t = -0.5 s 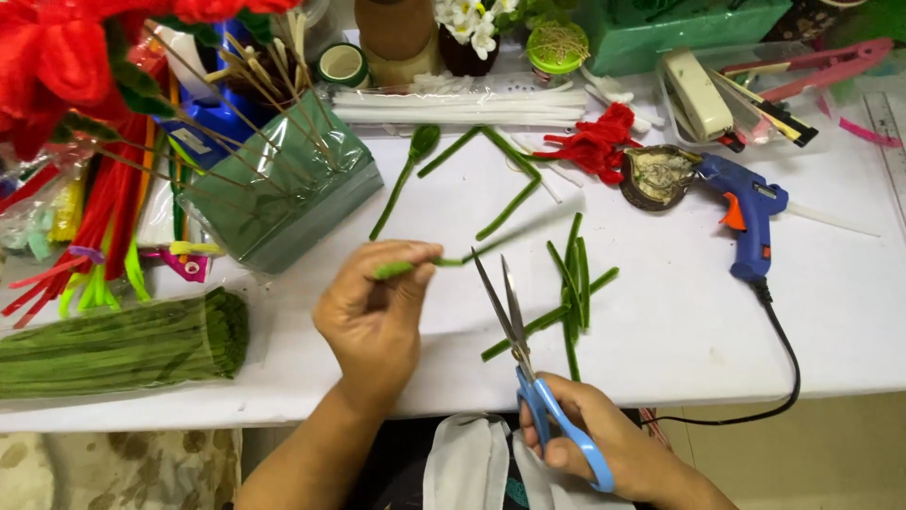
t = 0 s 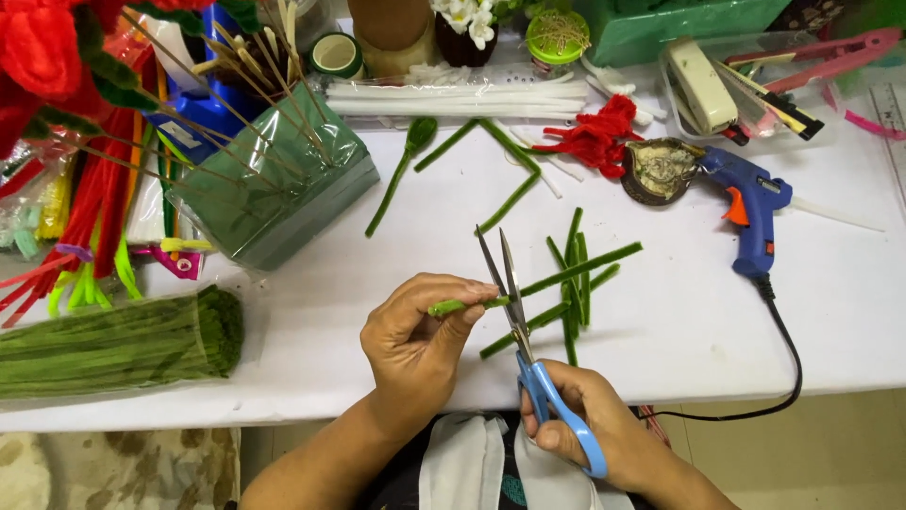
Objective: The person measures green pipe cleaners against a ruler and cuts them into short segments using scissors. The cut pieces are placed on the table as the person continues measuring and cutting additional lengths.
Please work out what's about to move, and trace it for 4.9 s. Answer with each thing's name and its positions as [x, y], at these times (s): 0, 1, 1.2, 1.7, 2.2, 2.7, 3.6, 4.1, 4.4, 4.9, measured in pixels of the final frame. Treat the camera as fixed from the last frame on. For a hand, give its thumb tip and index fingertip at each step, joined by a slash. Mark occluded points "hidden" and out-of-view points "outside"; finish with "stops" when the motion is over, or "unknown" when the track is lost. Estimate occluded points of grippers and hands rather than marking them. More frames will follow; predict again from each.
blue-handled scissors: [522, 337] [536, 346] [537, 342] [554, 337] [594, 335] [552, 351] [549, 328] [536, 341] [543, 329] [536, 333]
green pipe cleaner: [503, 299] [500, 303] [500, 302] [510, 290] [516, 283] [516, 283] hidden hidden hidden hidden
long bent green pipe cleaner: [508, 144] [508, 144] [508, 144] [508, 144] [508, 144] [505, 140] [479, 291] [529, 286] [540, 280] [473, 322]
left hand: [480, 305]/[479, 299] [519, 304]/[502, 298] [520, 301]/[501, 293] [534, 292]/[519, 285] [517, 315]/[505, 292] [518, 185]/[523, 181] [415, 319]/[431, 318] [532, 314]/[521, 275] [512, 281]/[511, 263] [515, 292]/[515, 278]
right hand: [539, 432]/[528, 421] [527, 456]/[537, 411] [530, 452]/[541, 412] [545, 417]/[563, 422] [636, 416]/[564, 409] [605, 375]/[579, 438] [589, 427]/[540, 419] [550, 453]/[527, 410] [556, 444]/[527, 408] [539, 449]/[531, 413]

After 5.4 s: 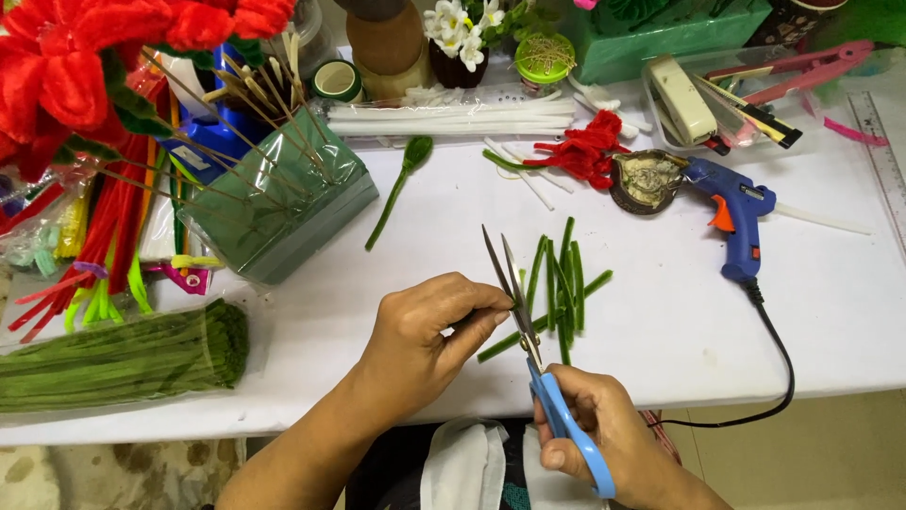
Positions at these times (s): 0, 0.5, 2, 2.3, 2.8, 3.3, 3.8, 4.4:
blue-handled scissors: [529, 344] [526, 342] [511, 352] [512, 351] [518, 347] [520, 348] [575, 355] [622, 351]
long bent green pipe cleaner: hidden hidden [503, 304] [500, 303] [500, 313] [492, 305] [445, 294] [474, 287]
left hand: [505, 314]/[509, 305] [502, 310]/[503, 304] [462, 287]/[474, 275] [485, 307]/[480, 321] [488, 321]/[490, 320] [488, 312]/[488, 316] [440, 317]/[443, 267] [477, 317]/[474, 285]
right hand: [540, 450]/[540, 428] [531, 435]/[551, 436] [525, 458]/[517, 429] [513, 450]/[522, 426] [524, 447]/[528, 429] [530, 431]/[548, 430] [600, 431]/[570, 408] [616, 422]/[662, 435]

